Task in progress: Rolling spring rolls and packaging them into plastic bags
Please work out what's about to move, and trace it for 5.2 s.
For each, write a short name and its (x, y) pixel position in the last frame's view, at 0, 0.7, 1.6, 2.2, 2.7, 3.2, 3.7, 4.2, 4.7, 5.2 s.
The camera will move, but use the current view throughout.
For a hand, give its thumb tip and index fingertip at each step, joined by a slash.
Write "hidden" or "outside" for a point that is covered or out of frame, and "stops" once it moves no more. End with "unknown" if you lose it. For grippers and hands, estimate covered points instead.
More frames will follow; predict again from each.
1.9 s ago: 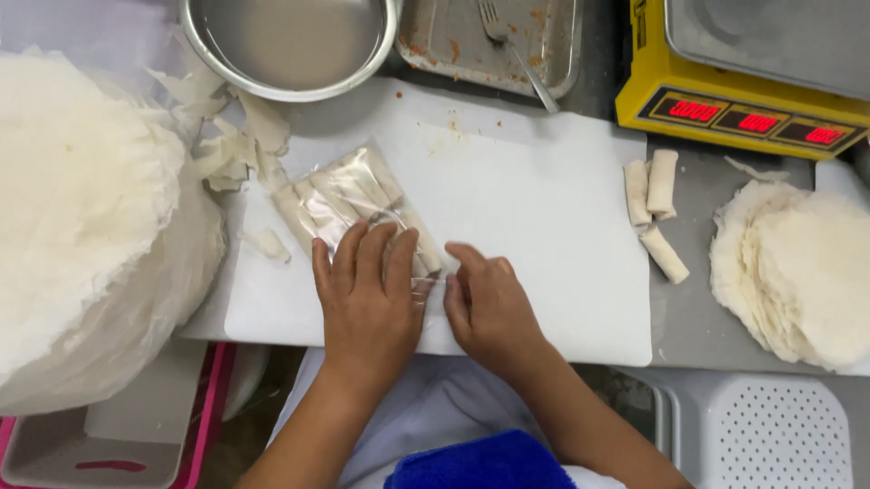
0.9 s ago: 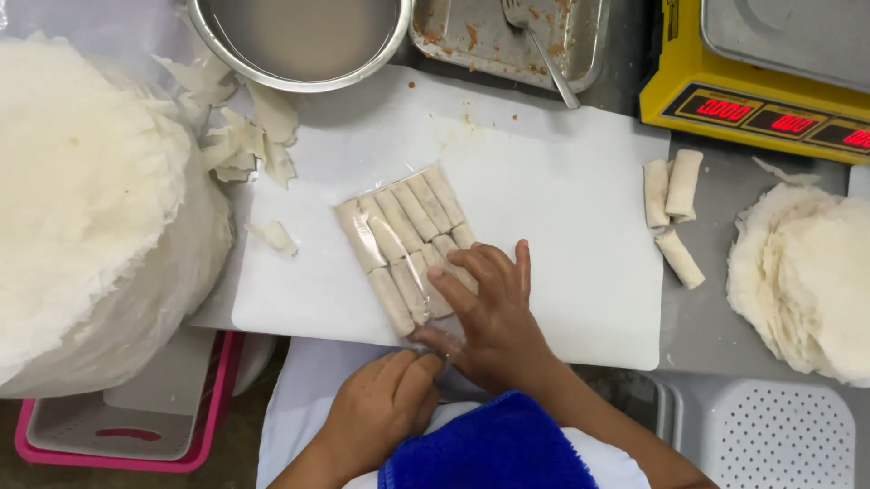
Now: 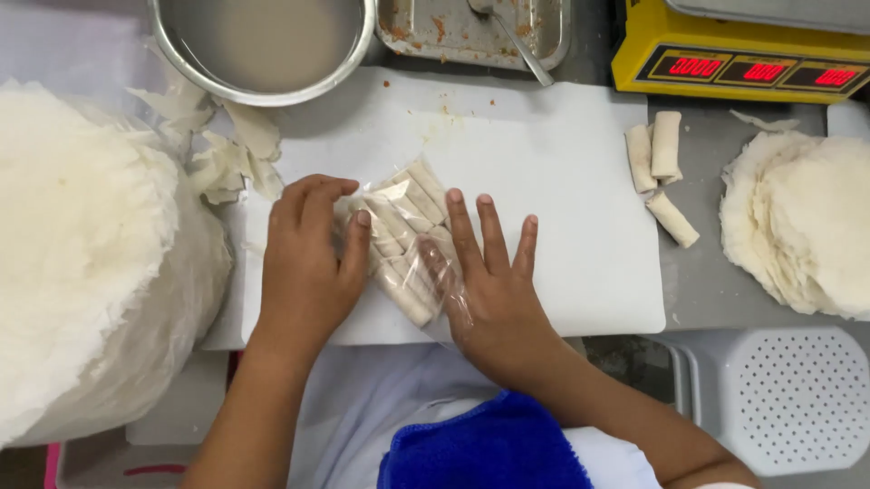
clear plastic bag of spring rolls: (405, 244) (407, 242) (424, 246) (419, 248) (421, 249) (423, 255) (426, 257) (430, 249) (420, 241) (419, 249)
left hand: (358, 216)/(353, 186) (380, 219)/(364, 197) (404, 192)/(405, 168) (403, 203)/(396, 178) (399, 210)/(394, 180) (473, 369)/(490, 357) (479, 380)/(495, 360) (448, 246)/(448, 237) (475, 254)/(469, 247) (488, 395)/(451, 335)
right hand: (449, 281)/(418, 234) (444, 273)/(418, 224) (463, 283)/(437, 236) (463, 287)/(440, 236) (462, 312)/(429, 251) (546, 290)/(540, 272) (542, 313)/(539, 295) (483, 286)/(503, 245) (495, 269)/(513, 224) (474, 325)/(474, 276)

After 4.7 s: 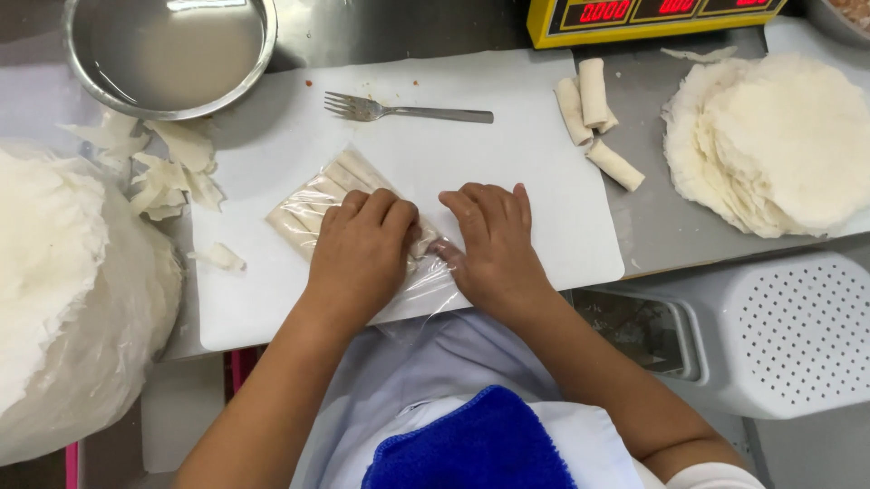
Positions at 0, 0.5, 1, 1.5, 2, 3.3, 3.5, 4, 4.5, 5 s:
clear plastic bag of spring rolls: (356, 224) (355, 230) (350, 233) (352, 230) (359, 229) (357, 233) (359, 230) (357, 232) (333, 288) (398, 208)
left hand: (412, 228)/(407, 223) (440, 362)/(393, 308) (400, 354)/(415, 338) (345, 264)/(339, 253) (375, 222)/(364, 220) (380, 337)/(397, 336) (395, 339)/(399, 328) (397, 340)/(400, 335) (249, 245)/(222, 275) (371, 270)/(367, 217)
right hand: (439, 242)/(443, 194) (425, 299)/(407, 248) (375, 297)/(376, 244) (411, 283)/(408, 223) (423, 271)/(429, 217) (444, 255)/(456, 211) (451, 253)/(451, 205) (458, 263)/(453, 233) (365, 248)/(364, 196) (410, 133)/(410, 149)

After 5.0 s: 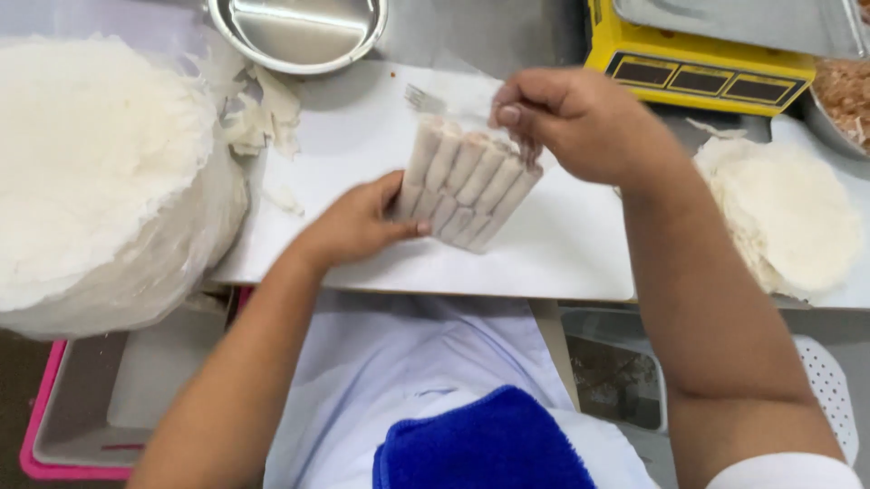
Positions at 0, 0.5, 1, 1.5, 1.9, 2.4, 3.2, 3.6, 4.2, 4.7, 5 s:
clear plastic bag of spring rolls: (465, 183) (474, 235) (470, 236) (468, 240) (461, 227) (470, 233) (462, 226) (477, 240) (367, 313) (97, 387) hidden
left hand: (430, 230)/(434, 188) (424, 211)/(456, 194) (441, 208)/(444, 171) (298, 368)/(304, 321) (461, 289)/(451, 230) (408, 253)/(416, 234) (601, 297)/(592, 294) (518, 179)/(507, 177) (327, 342)/(326, 342) (68, 393)/(75, 410) (139, 328)/(145, 324)
right hand: (504, 114)/(500, 127) (541, 205)/(532, 208) (542, 206)/(532, 211) (562, 206)/(556, 192) (501, 219)/(499, 174) (533, 199)/(557, 170) (620, 209)/(606, 199) (541, 220)/(566, 196) (430, 290)/(425, 253) (472, 256)/(468, 234) (492, 254)/(489, 242)

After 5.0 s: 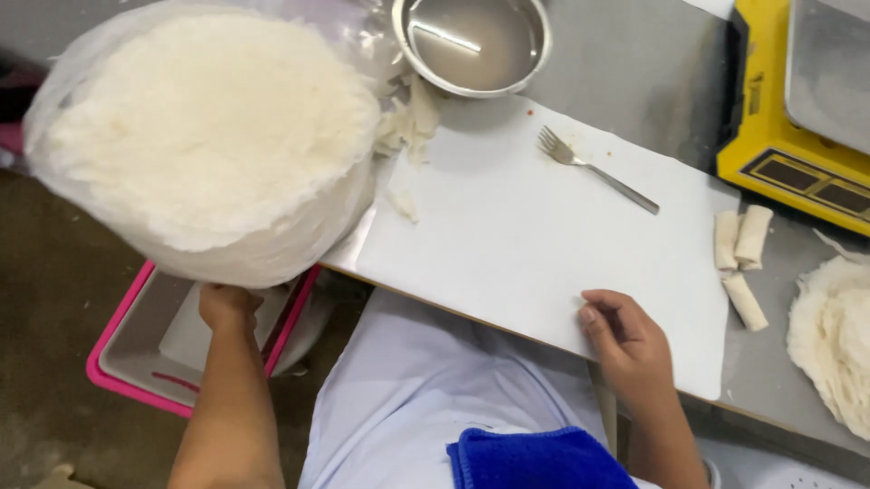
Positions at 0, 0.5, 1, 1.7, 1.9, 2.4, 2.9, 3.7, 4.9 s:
metal fork: (597, 171) (597, 171) (597, 171) (607, 146) (613, 90) (582, 77) stops
torn wrapper scraps: (405, 122) (405, 122) (405, 122) (405, 122) (405, 122) (390, 87) (375, 79) (422, 156) (406, 214)
left hand: (219, 278)/(224, 276) (254, 251)/(242, 246) (243, 282)/(223, 267) (419, 236)/(422, 204) (413, 198)/(419, 188) (445, 161)/(440, 130) (433, 118)/(394, 72) (411, 157)/(423, 139) (391, 216)/(415, 205)
right hand: (589, 314)/(585, 300) (586, 302)/(576, 292) (633, 248)/(619, 222) (638, 182)/(626, 162) (641, 127)/(631, 107) (615, 98)/(604, 89) (612, 213)/(607, 202) (570, 269)/(558, 255) (383, 111)/(388, 60)

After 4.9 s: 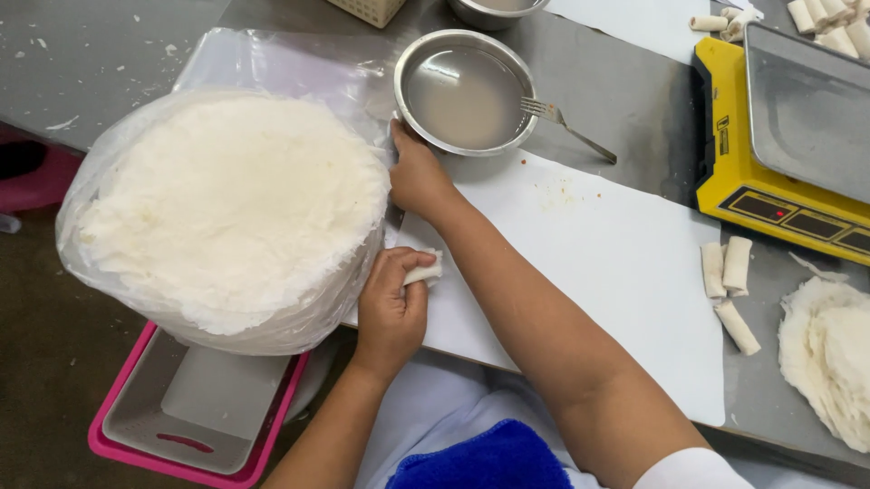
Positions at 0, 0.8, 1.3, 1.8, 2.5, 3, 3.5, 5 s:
torn wrapper scraps: (423, 268) (473, 303) (497, 319) (425, 301) (470, 346) (436, 328) (351, 398) (524, 411)
loose spring roll: (737, 327) (737, 327) (737, 327) (730, 311) (751, 268) stops
left hand: (411, 272)/(433, 261) (452, 267)/(456, 258) (464, 265)/(465, 274) (413, 260)/(412, 256) (459, 301)/(462, 289) (427, 284)/(433, 270) (332, 352)/(333, 342) (486, 349)/(490, 364)
right hand: (392, 169)/(394, 121) (494, 294)/(493, 282) (513, 319)/(497, 299) (731, 324)/(733, 302) (779, 323)/(779, 304) (710, 356)/(698, 340) (558, 191)/(530, 168) (543, 432)/(530, 421)

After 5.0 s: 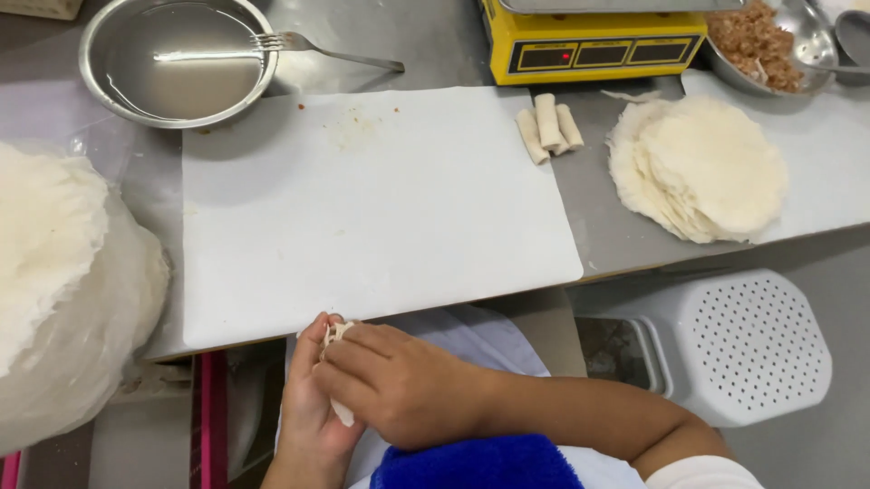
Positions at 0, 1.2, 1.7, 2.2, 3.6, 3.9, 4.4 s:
torn wrapper scraps: (339, 367) (447, 312) (479, 314) (508, 316) hidden outside outside
left hand: (326, 318)/(332, 331) (463, 289)/(490, 294) (541, 281)/(539, 316) (519, 288)/(529, 280) (444, 379)/(447, 376) (471, 478)/(491, 485) outside
right hand: (334, 384)/(326, 378) (470, 322)/(466, 285) (574, 332)/(555, 261) (600, 281)/(589, 236) (600, 263)/(582, 240) (607, 267)/(585, 235) (553, 232)/(523, 203)

